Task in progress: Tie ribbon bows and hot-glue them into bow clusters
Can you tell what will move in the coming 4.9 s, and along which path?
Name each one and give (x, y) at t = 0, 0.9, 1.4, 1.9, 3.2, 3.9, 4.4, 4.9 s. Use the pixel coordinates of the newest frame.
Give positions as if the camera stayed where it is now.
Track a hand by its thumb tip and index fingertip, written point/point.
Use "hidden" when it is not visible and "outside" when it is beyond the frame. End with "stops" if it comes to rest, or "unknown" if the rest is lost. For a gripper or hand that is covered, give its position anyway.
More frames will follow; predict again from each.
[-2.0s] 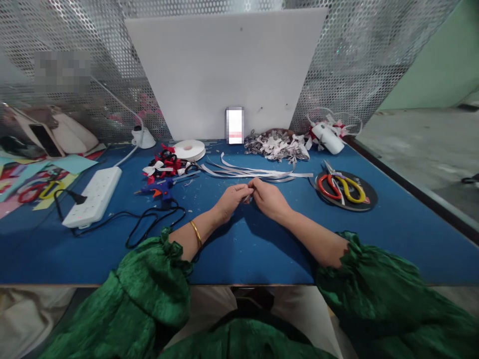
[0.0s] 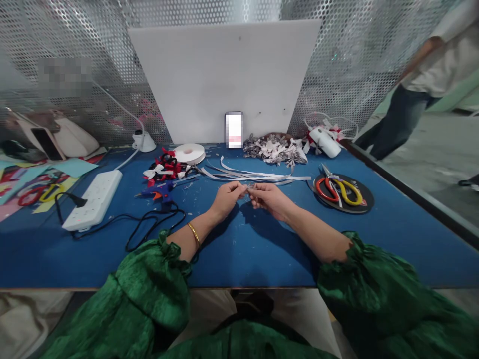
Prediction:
right hand: (245, 190)/(252, 196) (247, 191)/(249, 198) (247, 193)/(253, 202) (250, 189)/(248, 193) (253, 188)/(255, 195) (242, 198)/(248, 209) (250, 187)/(253, 191) (248, 190)/(252, 193)

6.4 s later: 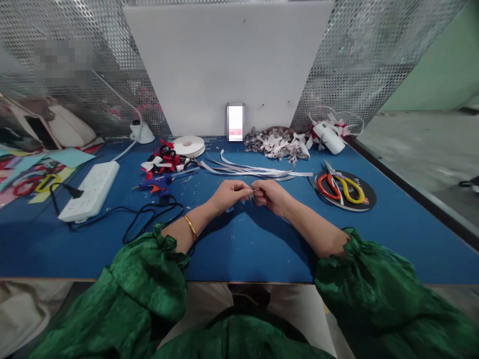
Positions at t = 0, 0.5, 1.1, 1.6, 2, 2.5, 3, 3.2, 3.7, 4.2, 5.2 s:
left hand: (255, 190)/(251, 196) (252, 185)/(248, 183) (255, 187)/(247, 191) (252, 182)/(248, 192) (253, 184)/(246, 195) (247, 177)/(249, 189) (250, 180)/(251, 190) stops
right hand: (251, 187)/(261, 190) (255, 177)/(264, 184) (254, 176)/(259, 184) (251, 179)/(256, 187) (248, 187)/(259, 193) (249, 180)/(256, 190) (248, 182)/(255, 192) (247, 184)/(255, 192) (247, 185)/(254, 193) (248, 185)/(259, 193) (249, 178)/(255, 192)

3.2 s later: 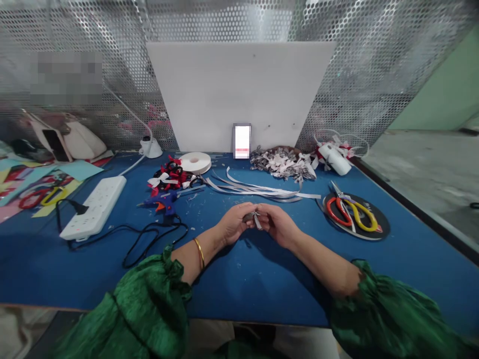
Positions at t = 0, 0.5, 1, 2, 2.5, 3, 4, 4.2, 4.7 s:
left hand: (260, 206)/(258, 212) (260, 204)/(260, 211) (258, 202)/(259, 211) (260, 205)/(258, 213) (254, 203)/(255, 200) (259, 206)/(254, 215) (261, 210)/(256, 215) (260, 209)/(255, 215) (257, 204)/(254, 210)

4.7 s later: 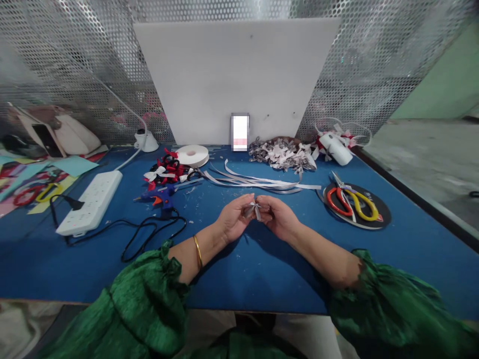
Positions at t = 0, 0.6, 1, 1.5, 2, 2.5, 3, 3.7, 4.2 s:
right hand: (257, 199)/(269, 209) (255, 198)/(260, 208) (257, 197)/(264, 206) (259, 199)/(269, 207) (260, 194)/(270, 205) (262, 190)/(264, 196) (260, 195)/(263, 199) (260, 195)/(264, 199) (257, 197)/(264, 207)

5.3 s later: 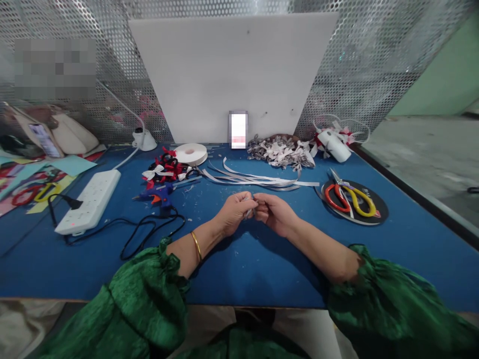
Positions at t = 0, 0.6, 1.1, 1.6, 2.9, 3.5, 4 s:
small grey ribbon bow: (252, 207) (252, 205) (252, 205) (252, 202) (253, 200) stops
left hand: (261, 204)/(245, 208) (254, 194)/(253, 199) (253, 194)/(253, 200) (251, 189)/(248, 200) (251, 190)/(249, 196) (249, 187)/(250, 193) (256, 195)/(254, 195)

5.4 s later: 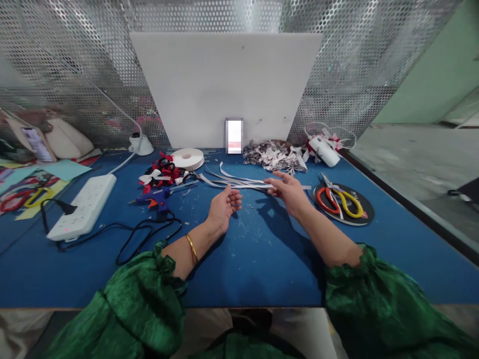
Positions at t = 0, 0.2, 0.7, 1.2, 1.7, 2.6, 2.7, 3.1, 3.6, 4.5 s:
grey ribbon strip: hidden hidden hidden hidden (249, 185) (235, 201) stops
left hand: (232, 183)/(238, 193) (235, 184)/(240, 194) (241, 189)/(244, 197) (242, 192)/(246, 199) (243, 193)/(246, 200) (248, 203)/(250, 198) (250, 204)/(252, 201) (251, 208)/(253, 205) (252, 210)/(254, 208) (252, 210)/(254, 209)
right hand: (269, 179)/(272, 174) (271, 187)/(267, 184) (273, 187)/(271, 187) (273, 186)/(271, 185) (278, 185)/(277, 187) (266, 190)/(269, 196) (271, 184)/(273, 189) (269, 186)/(270, 185) (262, 191)/(259, 187) (263, 186)/(263, 176)

